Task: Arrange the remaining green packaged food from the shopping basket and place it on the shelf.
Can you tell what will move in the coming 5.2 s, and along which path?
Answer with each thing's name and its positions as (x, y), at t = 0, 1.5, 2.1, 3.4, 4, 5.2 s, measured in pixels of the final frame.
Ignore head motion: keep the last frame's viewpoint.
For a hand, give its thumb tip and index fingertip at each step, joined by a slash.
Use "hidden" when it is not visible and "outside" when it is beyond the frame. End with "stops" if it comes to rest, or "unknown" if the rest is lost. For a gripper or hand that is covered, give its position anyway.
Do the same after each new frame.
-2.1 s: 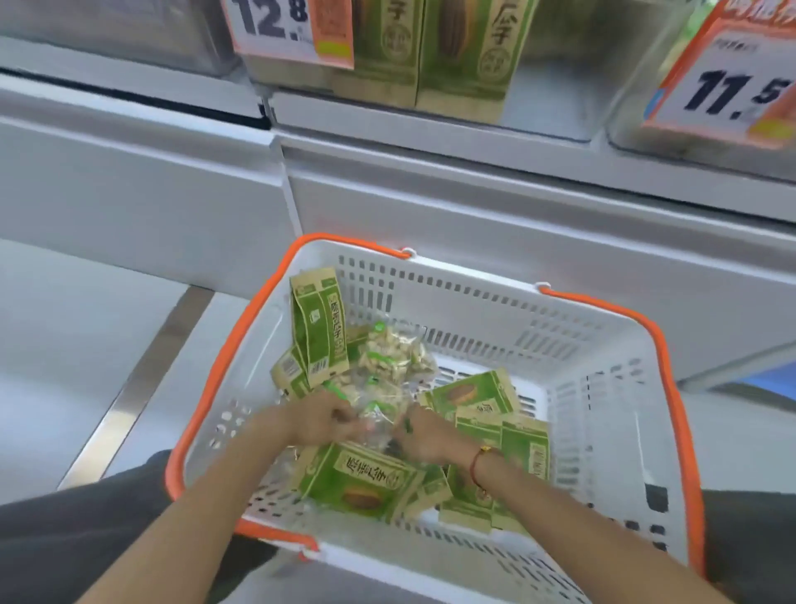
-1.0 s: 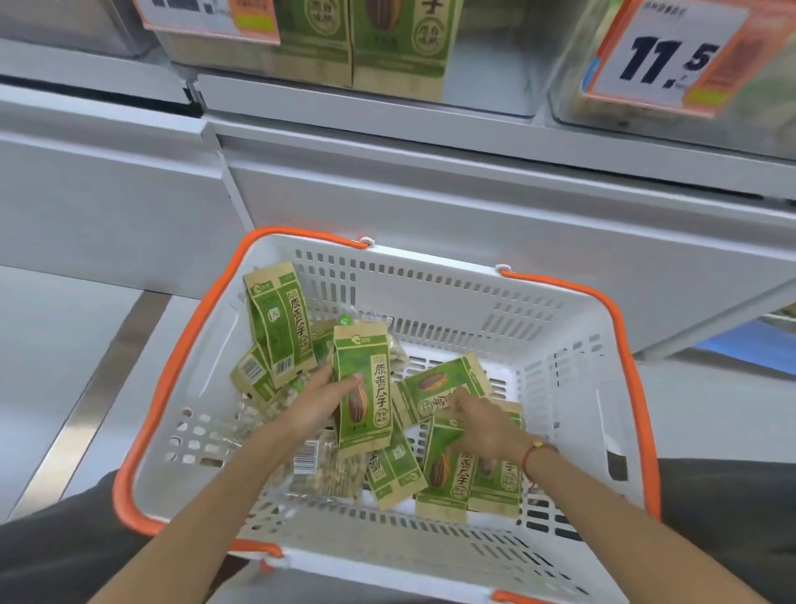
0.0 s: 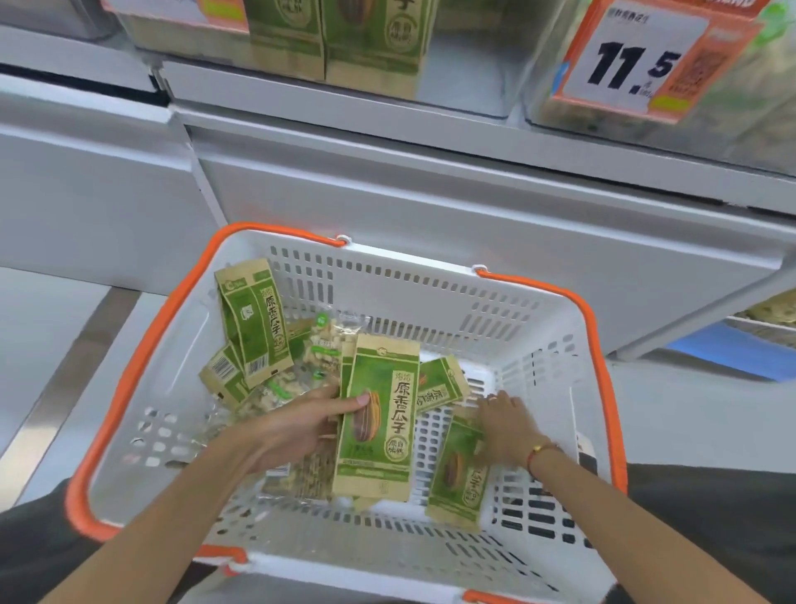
green sunflower seed packet: (348, 374) hidden outside hidden hidden hidden
green sunflower seed packet: (379, 417) hidden outside hidden hidden hidden
green sunflower seed packet: (460, 468) outside outside outside outside outside
green sunflower seed packet: (438, 384) hidden hidden hidden hidden (394, 398)
left hand: (377, 412)/(355, 383) outside outside outside outside (322, 424)/(326, 390)

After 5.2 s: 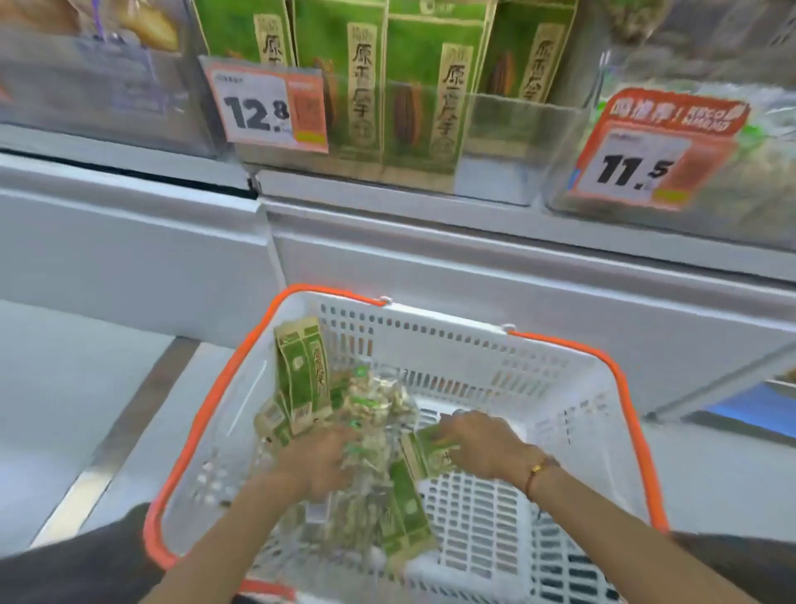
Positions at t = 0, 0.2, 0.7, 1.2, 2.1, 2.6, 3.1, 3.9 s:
green sunflower seed packet: (429, 451) (441, 444) (453, 480) (421, 502) (529, 341) (518, 180) outside (511, 105)
green sunflower seed packet: (404, 511) (404, 511) (404, 511) (404, 511) (427, 366) outside hidden hidden
left hand: (359, 474)/(363, 440) (357, 507)/(356, 473) (345, 499)/(337, 476) (354, 452)/(356, 440) (423, 348)/(426, 336) (508, 179)/(502, 148) outside (475, 54)/outside
right hand: (451, 446)/(438, 432) (456, 463)/(433, 431) (434, 469)/(465, 480) (397, 499)/(409, 485) (515, 304)/(497, 315) (527, 143)/(571, 73) outside (521, 84)/outside

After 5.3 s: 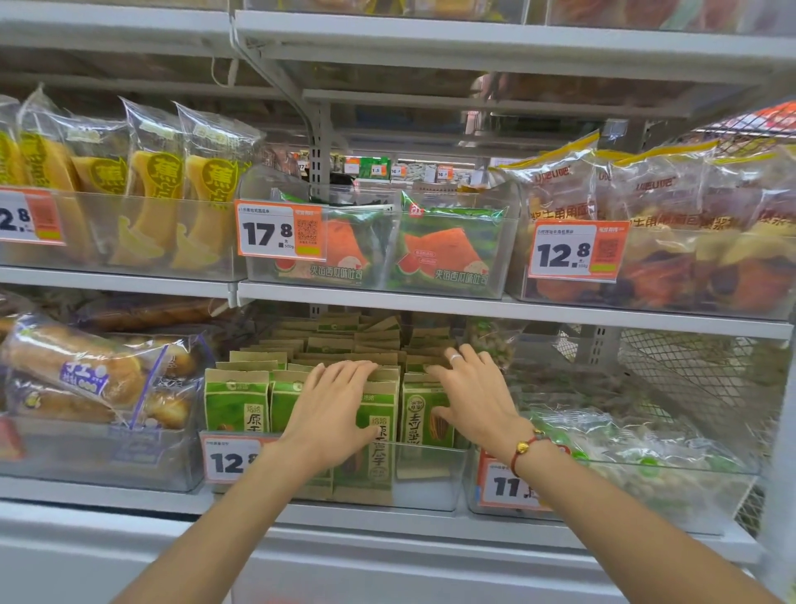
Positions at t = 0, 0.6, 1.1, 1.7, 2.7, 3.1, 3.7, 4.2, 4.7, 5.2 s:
green sunflower seed packet: (427, 423) (425, 418) (429, 421) (442, 374) (428, 406) (425, 442) stops
left hand: (387, 420)/(380, 352) (409, 360)/(424, 357) (423, 381)/(424, 364) (383, 378)/(382, 377) (408, 371)/(400, 341) (280, 502)/(286, 478) outside outside outside outside
right hand: (427, 399)/(427, 358) (437, 399)/(436, 390) (431, 383)/(437, 377) (453, 378)/(471, 373) (442, 388)/(464, 335) (409, 466)/(403, 442) outside outside outside outside

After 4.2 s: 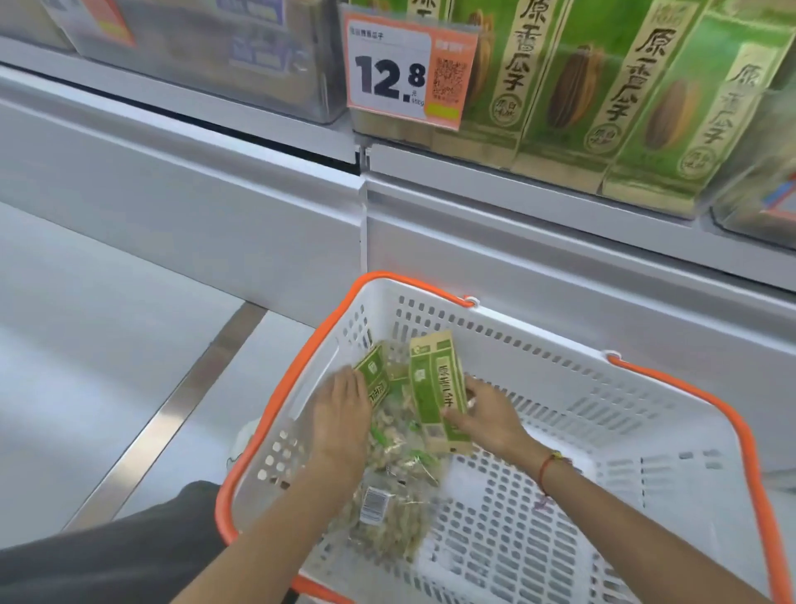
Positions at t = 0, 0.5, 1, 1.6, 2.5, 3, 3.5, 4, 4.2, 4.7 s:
green sunflower seed packet: (438, 392) (427, 437) (467, 450) (675, 264) outside (744, 83) (719, 93) (685, 107) stops
green sunflower seed packet: (372, 374) (388, 388) (393, 411) (489, 245) outside hidden hidden hidden hidden hidden
left hand: (349, 418)/(358, 361) (396, 433)/(384, 401) (400, 422)/(379, 412) (502, 271)/(484, 250) outside outside outside outside outside (439, 249)/(467, 208)
right hand: (442, 405)/(443, 385) (417, 462)/(426, 418) (442, 473)/(484, 434) (675, 273)/(658, 231) outside outside outside (745, 23)/outside (734, 53)/outside (630, 226)/(637, 167)

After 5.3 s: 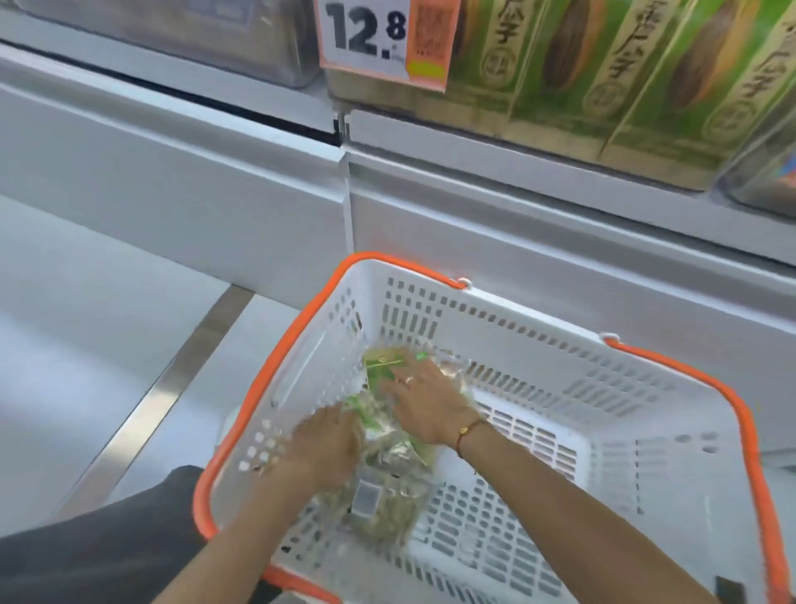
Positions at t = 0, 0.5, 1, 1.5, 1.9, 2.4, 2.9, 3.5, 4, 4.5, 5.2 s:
clear bag of nuts: hidden (390, 449) (413, 436) (496, 312) (637, 216) (656, 261) outside outside outside outside hidden
clear bag of nuts: hidden (461, 496) (467, 490) (640, 347) outside outside outside outside outside outside outside
clear bag of nuts: (438, 376) (501, 425) stops
clear bag of nuts: hidden (533, 538) (548, 530) stops
left hand: (351, 442)/(352, 412) (370, 464)/(370, 430) (408, 443)/(392, 448) (497, 329)/(478, 341) (657, 241)/(609, 236) (766, 149)/(707, 210) outside outside outside outside (562, 323)/(563, 305)
right hand: (394, 396)/(379, 368) (507, 527)/(475, 443) (466, 504)/(489, 504) (644, 360)/(649, 351) outside outside outside outside outside outside (628, 399)/(597, 375)

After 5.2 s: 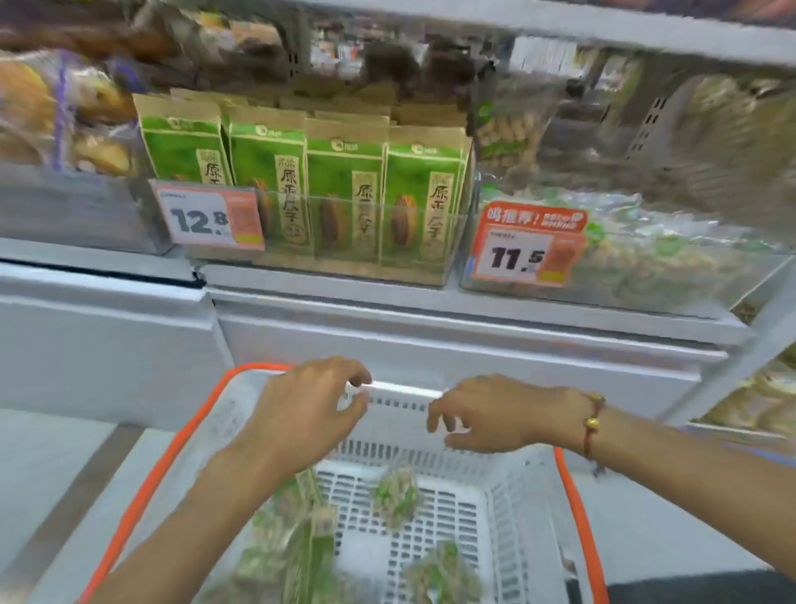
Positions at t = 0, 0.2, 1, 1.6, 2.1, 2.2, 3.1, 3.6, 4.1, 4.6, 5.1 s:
clear bag of nuts: hidden outside (365, 584) (374, 471) (440, 380) (456, 378) (502, 270) (587, 74) (516, 163) (532, 170) (534, 171)
clear bag of nuts: hidden outside outside (319, 448) (358, 376) (363, 372) (457, 275) (549, 80) hidden hidden hidden
left hand: (368, 388)/(373, 375) (310, 486)/(314, 471) outside (304, 440)/(311, 436) (332, 372)/(359, 358) (329, 353)/(360, 355) (440, 235)/(457, 241) (596, 94)/(568, 64) (519, 145)/(468, 124) (531, 159)/(493, 76) (411, 329)/(417, 307)
right hand: (437, 434)/(421, 423) (404, 504)/(393, 490) (363, 566)/(375, 577) (373, 443)/(383, 436) (429, 343)/(420, 366) (446, 324)/(425, 347) (530, 204)/(536, 186) (578, 124)/(591, 72) (524, 179)/(519, 170) (549, 184)/(577, 131) (451, 368)/(439, 340)

